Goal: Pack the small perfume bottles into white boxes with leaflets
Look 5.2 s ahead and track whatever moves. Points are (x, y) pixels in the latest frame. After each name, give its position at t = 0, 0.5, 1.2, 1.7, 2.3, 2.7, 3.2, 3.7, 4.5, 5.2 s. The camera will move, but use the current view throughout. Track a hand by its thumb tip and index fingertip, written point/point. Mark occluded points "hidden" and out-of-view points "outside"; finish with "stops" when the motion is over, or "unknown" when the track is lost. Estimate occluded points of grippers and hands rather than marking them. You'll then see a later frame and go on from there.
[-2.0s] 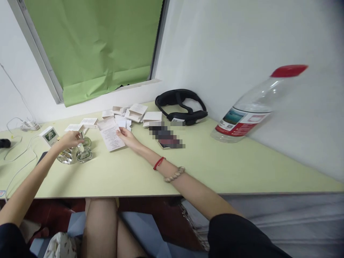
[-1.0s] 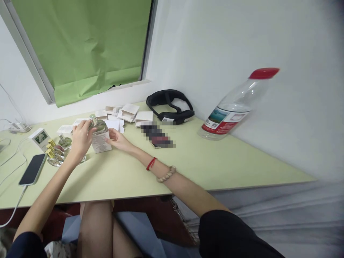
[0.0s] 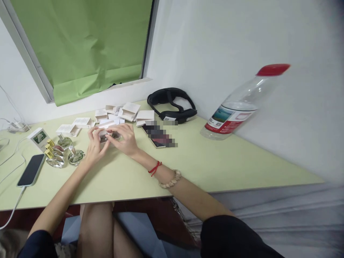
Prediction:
left hand: (108, 140)/(104, 129) (109, 142)/(108, 130) (97, 138)/(94, 132) (97, 138)/(101, 136) (100, 142)/(103, 137) (98, 143)/(104, 138) (99, 142)/(102, 139) (98, 142)/(100, 141) (106, 141)/(104, 137) (102, 142)/(105, 137)
right hand: (105, 134)/(104, 132) (106, 137)/(104, 139) (115, 132)/(109, 126) (112, 138)/(110, 134) (112, 138)/(109, 134) (115, 128)/(113, 123) (111, 134)/(107, 134) (109, 136)/(105, 136) (109, 135)/(104, 135) (109, 133)/(103, 137)

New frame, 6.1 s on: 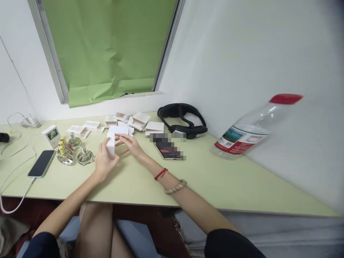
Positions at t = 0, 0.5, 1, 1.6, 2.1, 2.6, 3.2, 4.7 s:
white perfume box with green picture: (110, 145) (100, 136) (45, 125) (55, 134) stops
white perfume box with red picture: (155, 128) (155, 128) (155, 128) (155, 128) (155, 128) (155, 128) (155, 128) (152, 118)
green perfume bottle with silver cap: (85, 157) (85, 157) (85, 157) (85, 157) (85, 157) (85, 157) (80, 143) (82, 144)
left hand: (116, 154)/(109, 138) (99, 140)/(89, 125) (42, 126)/(35, 116) (57, 138)/(53, 134) (75, 157)/(54, 140) (72, 145)/(57, 137) (91, 149)/(94, 149) (111, 149)/(114, 147)
right hand: (118, 138)/(113, 135) (119, 137)/(116, 138) (116, 144)/(112, 145) (116, 145)/(112, 146) (106, 160)/(102, 151) (105, 160)/(100, 153) (106, 157)/(102, 153) (146, 126)/(148, 115)

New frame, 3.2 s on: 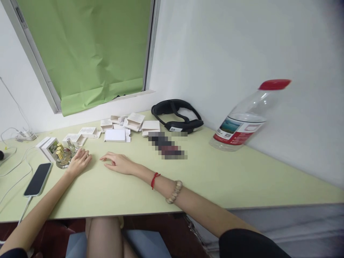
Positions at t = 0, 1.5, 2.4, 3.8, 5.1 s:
white perfume box with red picture: (150, 128) (147, 120) (98, 146) (112, 153) (115, 146)
left hand: (89, 158)/(92, 158) (109, 156)/(112, 153) (106, 149)/(94, 138) (108, 153)/(108, 139) (100, 150)/(94, 140)
right hand: (106, 165)/(101, 161) (142, 128)/(142, 117) (113, 151)/(115, 138) (107, 157)/(110, 137) (110, 159)/(118, 136)

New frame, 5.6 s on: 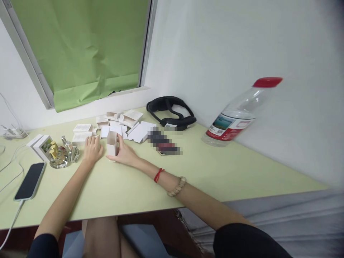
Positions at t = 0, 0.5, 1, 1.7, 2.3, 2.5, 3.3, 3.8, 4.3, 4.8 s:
white perfume box with red picture: (112, 144) (125, 136) (129, 133) (131, 133) (129, 133) (129, 133) (126, 133) (118, 137) (115, 145) (109, 143)
white cardboard insert: (82, 137) (100, 141) (104, 147) (104, 138) (109, 141) (109, 141) (114, 146) hidden hidden hidden
left hand: (99, 145)/(97, 137) (103, 146)/(98, 138) (108, 152)/(95, 142) (104, 145)/(100, 133) (108, 148)/(108, 141) (108, 148)/(107, 142) (115, 153)/(115, 149) (115, 153)/(109, 144) (110, 151)/(104, 138) (108, 148)/(105, 138)
right hand: (107, 157)/(114, 133) (116, 135)/(125, 128) (124, 130)/(122, 132) (138, 126)/(120, 131) (133, 130)/(121, 127) (132, 129)/(122, 127) (117, 139)/(128, 123) (111, 145)/(120, 125) (114, 144)/(115, 128) (109, 150)/(117, 127)

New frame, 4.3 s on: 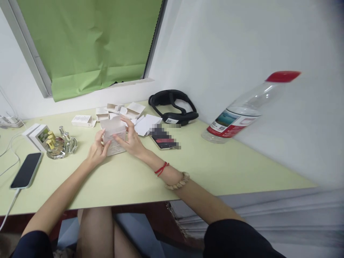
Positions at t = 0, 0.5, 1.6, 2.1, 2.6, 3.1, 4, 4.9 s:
white perfume box with red picture: (114, 137) (108, 134) (122, 136) (115, 136) (114, 135) (114, 135) (114, 134) (111, 138)
perfume bottle with gold cap: (55, 152) (55, 152) (55, 152) (54, 152) (53, 151) (60, 162) (77, 148) (77, 148)
perfume bottle with gold cap: (57, 146) (57, 146) (57, 146) (57, 146) (57, 146) (57, 146) (76, 142) (79, 140)
pink perfume bottle with gold cap: (59, 142) (59, 142) (59, 142) (59, 142) (59, 142) (59, 142) (59, 142) (54, 147)
left hand: (109, 143)/(103, 129) (107, 140)/(104, 130) (113, 149)/(116, 135) (68, 139)/(55, 129) (55, 145)/(50, 139) (61, 154)/(55, 147) (78, 138)/(70, 132) (57, 146)/(50, 143)
right hand: (113, 136)/(115, 120) (107, 142)/(117, 119) (122, 124)/(116, 125) (107, 141)/(120, 118) (106, 140)/(120, 118) (106, 139)/(119, 118) (106, 140)/(118, 118) (103, 145)/(114, 121)

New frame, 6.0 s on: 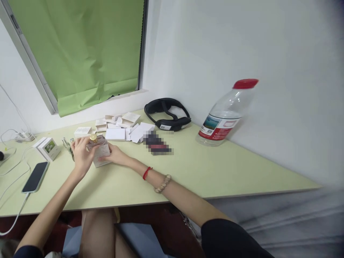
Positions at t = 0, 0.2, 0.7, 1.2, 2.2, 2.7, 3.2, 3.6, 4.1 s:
left hand: (96, 143)/(94, 139) (98, 146)/(94, 144) (99, 147)/(96, 147) (93, 150)/(92, 145) (96, 151)/(97, 145) (93, 148)/(95, 146) (94, 149)/(97, 146) (96, 151)/(97, 150) (99, 153)/(100, 148)
right hand: (99, 160)/(97, 146) (99, 160)/(97, 146) (99, 160)/(98, 147) (102, 150)/(101, 143) (110, 144)/(105, 141) (108, 146)/(103, 147) (106, 147)/(104, 137) (107, 145)/(104, 145) (106, 145)/(103, 145)

